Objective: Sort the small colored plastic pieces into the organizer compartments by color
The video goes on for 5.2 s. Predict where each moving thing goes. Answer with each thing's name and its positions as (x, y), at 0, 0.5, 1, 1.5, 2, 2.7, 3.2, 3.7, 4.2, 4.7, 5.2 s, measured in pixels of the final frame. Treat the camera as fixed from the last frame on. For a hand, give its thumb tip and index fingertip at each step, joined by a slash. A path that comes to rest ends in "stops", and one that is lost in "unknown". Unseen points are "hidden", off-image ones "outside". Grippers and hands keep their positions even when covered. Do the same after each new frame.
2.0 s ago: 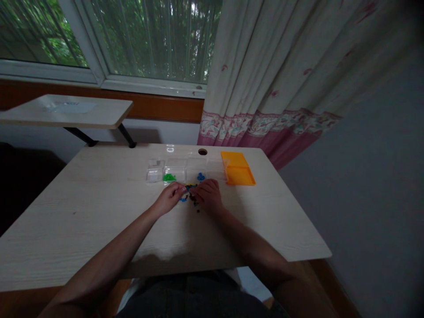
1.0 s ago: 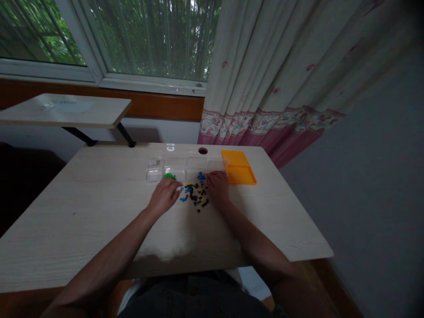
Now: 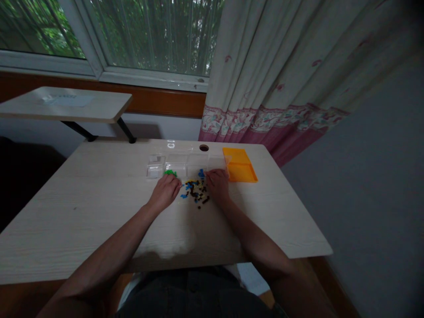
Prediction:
small blue plastic piece: hidden hidden hidden hidden hidden hidden hidden (185, 186) (188, 186) (188, 187) (204, 177)
right hand: (206, 176)/(204, 174) (191, 193)/(187, 188) (192, 192)/(187, 190) (208, 175)/(206, 174) (209, 174)/(207, 171) (208, 174)/(206, 172) (208, 174)/(206, 173) (200, 181)/(198, 178) (192, 190)/(189, 186) (192, 190)/(189, 188) (205, 176)/(204, 176)

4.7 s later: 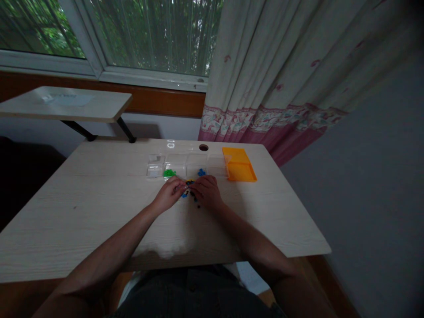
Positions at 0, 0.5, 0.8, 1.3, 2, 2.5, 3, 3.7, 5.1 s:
small blue plastic piece: (187, 186) (203, 176) hidden hidden hidden hidden hidden hidden hidden
right hand: (191, 190)/(189, 187) (204, 176)/(204, 176) (207, 173)/(206, 172) (207, 174)/(206, 173) (203, 178)/(200, 176) (190, 191)/(188, 187) (190, 191)/(187, 188) (209, 173)/(206, 170) (207, 175)/(204, 170)

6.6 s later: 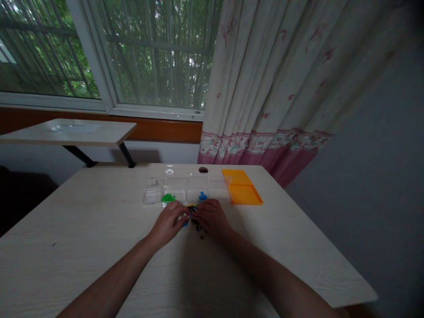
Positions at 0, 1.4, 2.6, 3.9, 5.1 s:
right hand: (195, 217)/(192, 215) (210, 195)/(208, 195) stops

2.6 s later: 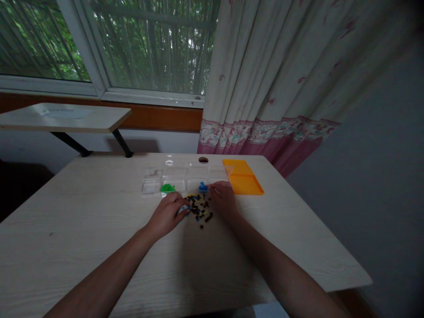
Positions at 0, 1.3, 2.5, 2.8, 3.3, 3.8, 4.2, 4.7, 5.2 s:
left hand: (188, 211)/(191, 205) (183, 203)/(184, 202) (184, 204)/(183, 201) (183, 201)/(183, 204) (188, 199)/(187, 204) (189, 201)/(188, 208) (188, 201)/(187, 208) (181, 195)/(180, 201) (181, 199)/(182, 197)
right hand: (209, 187)/(208, 187) (209, 187)/(208, 187) (209, 187)/(207, 187) (209, 187)/(207, 187) (195, 206)/(191, 200) (194, 211)/(190, 204) (197, 206)/(194, 204) (209, 186)/(209, 187) (208, 186)/(208, 186)

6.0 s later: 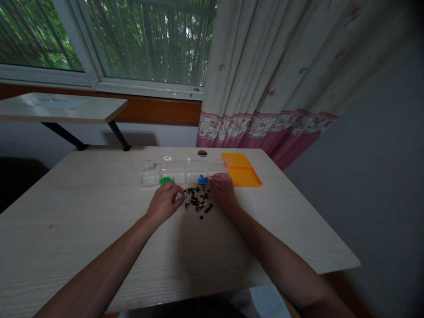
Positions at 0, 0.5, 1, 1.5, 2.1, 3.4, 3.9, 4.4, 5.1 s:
small blue plastic piece: (178, 197) (178, 196) (177, 196) (177, 196) (179, 195) (208, 177) hidden hidden hidden
left hand: (184, 197)/(184, 194) (183, 195)/(182, 195) (181, 193)/(181, 194) (184, 195)/(181, 194) (187, 193)/(185, 196) (179, 186)/(178, 190) (178, 191)/(173, 194) (184, 199)/(172, 201) (184, 198)/(179, 201)
right hand: (209, 178)/(206, 180) (208, 178)/(205, 179) (208, 178)/(205, 180) (208, 178)/(205, 180) (196, 195)/(192, 191) (209, 178)/(207, 178) stops

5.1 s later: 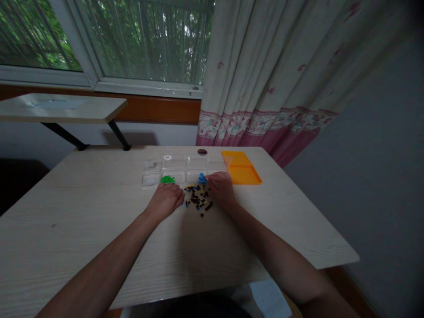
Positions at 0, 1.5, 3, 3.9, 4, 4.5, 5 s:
left hand: (184, 197)/(179, 200) (178, 182)/(176, 194) (180, 196)/(177, 192) (181, 192)/(178, 194) (181, 191)/(178, 193) (187, 191)/(186, 197) (188, 179)/(188, 185)
right hand: (207, 178)/(205, 178) (210, 179)/(209, 178) (212, 175)/(208, 175) (212, 176)/(208, 176) (212, 176)/(208, 175) (192, 197)/(187, 192) (193, 184)/(190, 184)

